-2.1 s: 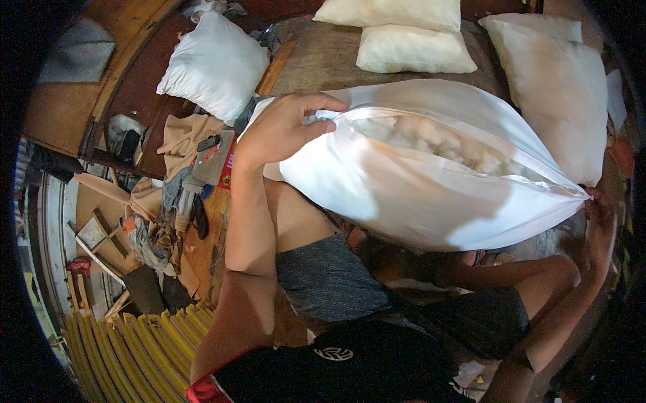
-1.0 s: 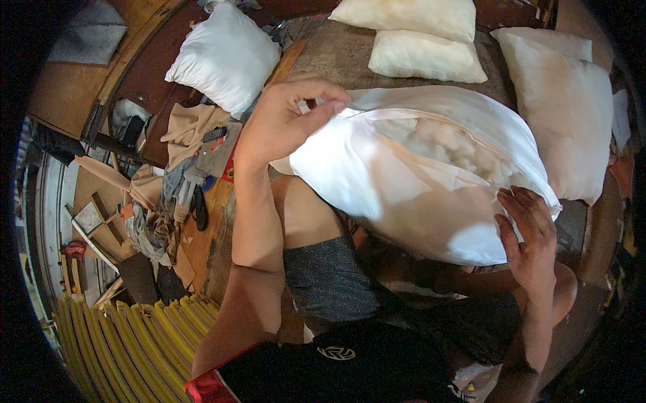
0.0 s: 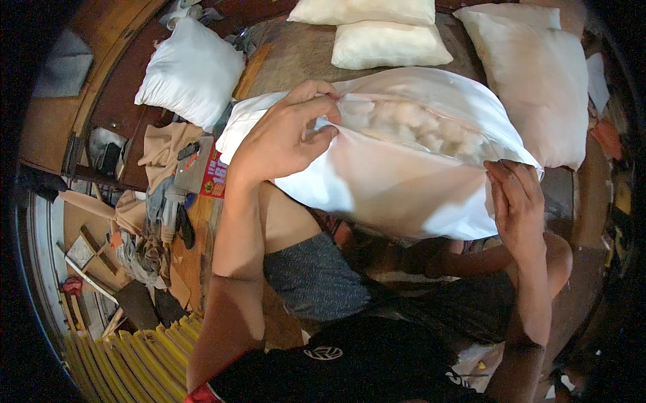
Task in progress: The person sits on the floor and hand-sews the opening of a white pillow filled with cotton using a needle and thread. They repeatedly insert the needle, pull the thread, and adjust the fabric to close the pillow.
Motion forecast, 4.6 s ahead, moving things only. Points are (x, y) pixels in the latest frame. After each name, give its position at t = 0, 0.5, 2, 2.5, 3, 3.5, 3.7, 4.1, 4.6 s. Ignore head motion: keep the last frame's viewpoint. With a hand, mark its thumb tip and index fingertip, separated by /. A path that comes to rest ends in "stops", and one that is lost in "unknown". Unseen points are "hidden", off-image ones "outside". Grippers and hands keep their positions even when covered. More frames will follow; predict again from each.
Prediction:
white cotton-stuffed pillow with open seam: (394, 153) (416, 146) (447, 160) (450, 162) (450, 162) (458, 164) (460, 165) (446, 166) (417, 157)
curved needle with white thread: hidden hidden (583, 157) (571, 163) (577, 160) (581, 162) (582, 164) (580, 169) (578, 177)
left hand: (334, 127)/(338, 114) (335, 115)/(343, 105) (521, 193)/(535, 182) (532, 182)/(532, 172) (544, 202)/(543, 184) (554, 189)/(553, 177) (554, 186)/(553, 174) (542, 183)/(539, 176) (526, 188)/(524, 181)
right hand: (496, 183)/(492, 165) (521, 171)/(519, 156) (578, 181)/(573, 173) (564, 192)/(560, 173) (571, 188)/(568, 170) (573, 186)/(571, 169) (575, 187)/(570, 172) (563, 189)/(559, 170) (589, 197)/(581, 169)

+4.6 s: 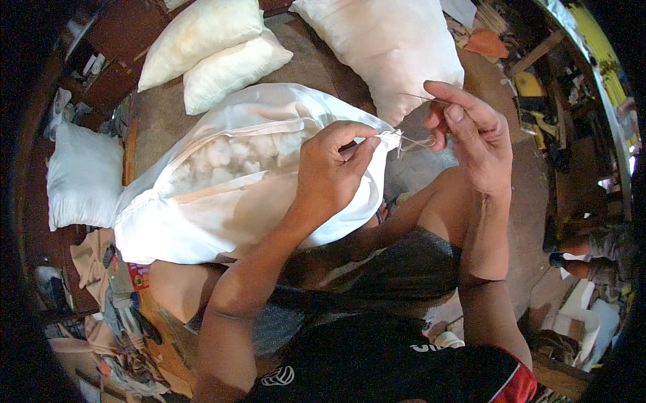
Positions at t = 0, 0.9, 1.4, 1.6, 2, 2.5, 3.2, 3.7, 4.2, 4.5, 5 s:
curved needle with white thread: (424, 98) (406, 117) (420, 102) (406, 101) (398, 114) (405, 114) (409, 119) (409, 121) (404, 126) stops
left hand: (377, 141)/(373, 135) (366, 129)/(364, 125) (371, 139)/(371, 131) (370, 143)/(374, 133) (370, 142)/(373, 132) (371, 142)/(370, 133) (373, 144)/(370, 135) (372, 143)/(371, 135) (373, 144)/(373, 138) (377, 146)/(378, 139) (374, 139)/(374, 134)
right hand: (449, 109)/(425, 87) (417, 119)/(402, 114) (440, 114)/(429, 101) (431, 113)/(417, 100) (416, 117)/(397, 108) (416, 114)/(400, 110) (422, 114)/(403, 113) (422, 115)/(403, 116) (415, 117)/(399, 122) (414, 117)/(399, 125) (410, 121)/(397, 118)

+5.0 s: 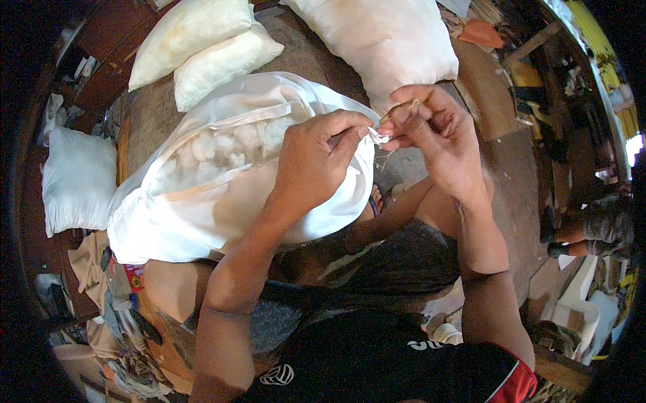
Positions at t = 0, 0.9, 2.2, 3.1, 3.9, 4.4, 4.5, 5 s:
white cotton-stuffed pillow with open seam: (242, 169) (236, 170) (233, 172) (224, 172) (229, 173) (240, 171) (246, 170) (253, 169)
curved needle with white thread: (390, 116) (342, 117) (371, 141) (406, 308) (401, 260) (415, 90) (426, 91) (444, 89)
left hand: (363, 129)/(363, 124) (346, 115)/(341, 114) (336, 108)/(335, 107) (319, 90)/(318, 89) (341, 99)/(337, 96) (367, 125)/(363, 111) (367, 127)/(364, 110) (365, 134)/(361, 118)
right hand: (400, 109)/(386, 107) (396, 161)/(388, 150) (381, 146)/(381, 141) (414, 322)/(410, 317) (413, 279)/(412, 274) (399, 92)/(396, 90) (410, 91)/(407, 90) (427, 87)/(424, 84)

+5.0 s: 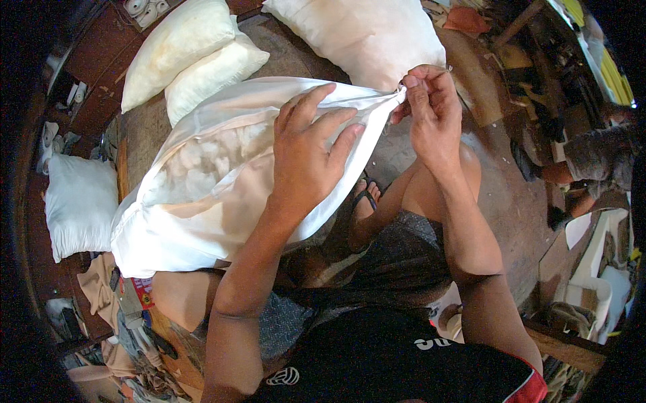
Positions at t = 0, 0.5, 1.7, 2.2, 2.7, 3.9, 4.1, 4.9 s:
curved needle with white thread: (429, 78) (437, 78) (430, 81) (438, 86) (421, 106) (400, 113) (398, 115) (389, 122)
left hand: (354, 131)/(348, 116) (351, 131)/(347, 122) (368, 124)/(367, 115) (356, 121)/(357, 112) (359, 131)/(364, 120) stops
right hand: (411, 77)/(408, 75) (419, 78)/(415, 76) (413, 81)/(409, 81) (420, 98)/(418, 92) (422, 108)/(413, 101) (407, 111)/(395, 107) (405, 112)/(393, 109) (397, 119)/(383, 121)

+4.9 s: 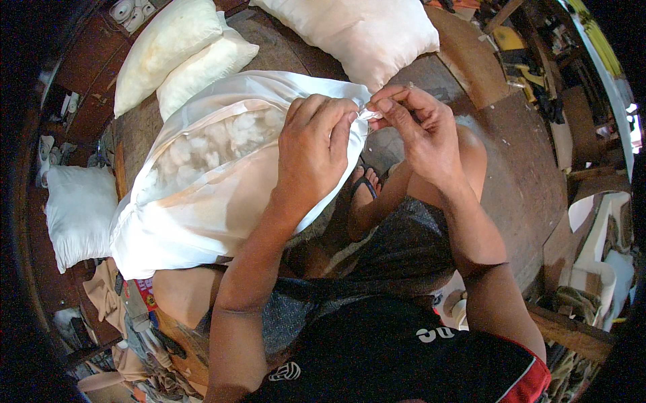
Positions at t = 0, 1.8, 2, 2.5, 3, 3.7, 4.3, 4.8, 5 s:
white cotton-stuffed pillow with open seam: (237, 175) (235, 178) (231, 177) (226, 177) stops
curved needle with white thread: (378, 105) (354, 108) (348, 109) (326, 119) (338, 108) (338, 111) (348, 111) (357, 110) (345, 150)
left hand: (347, 115)/(350, 109) (341, 119)/(342, 117) (334, 120)/(336, 118) (332, 103)/(329, 104) (338, 101)/(334, 100) (337, 103)/(333, 102) (338, 104)/(333, 100) (346, 108)/(341, 104) (340, 104)/(336, 103)
right hand: (386, 102)/(372, 105) (364, 117)/(358, 88) (383, 99)/(378, 91) (365, 182)/(352, 157) (378, 116)/(376, 100) (347, 157)/(342, 132) (359, 136)/(360, 101) (362, 128)/(365, 123) (352, 156)/(351, 154)

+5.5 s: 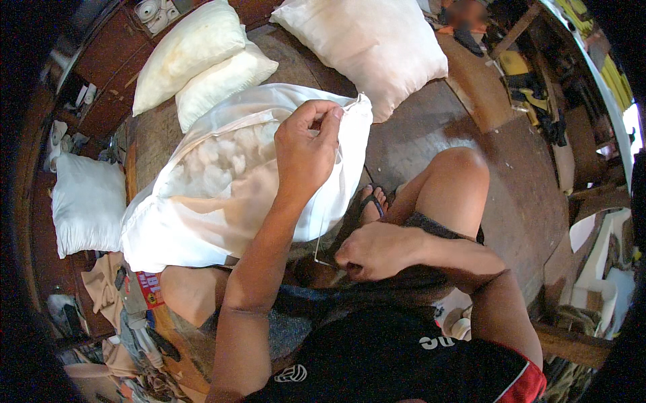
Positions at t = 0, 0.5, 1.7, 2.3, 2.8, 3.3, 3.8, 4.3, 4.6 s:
curved needle with white thread: (327, 262) (338, 277) hidden hidden hidden hidden hidden hidden hidden
left hand: (337, 112)/(337, 111) (337, 110)/(336, 111) (341, 132)/(341, 121) (312, 130)/(315, 119) outside outside unknown
right hand: (351, 271)/(353, 264) (352, 279)/(352, 275) (382, 86)/(373, 90) (392, 73)/(380, 80) (397, 77)/(385, 82) stops

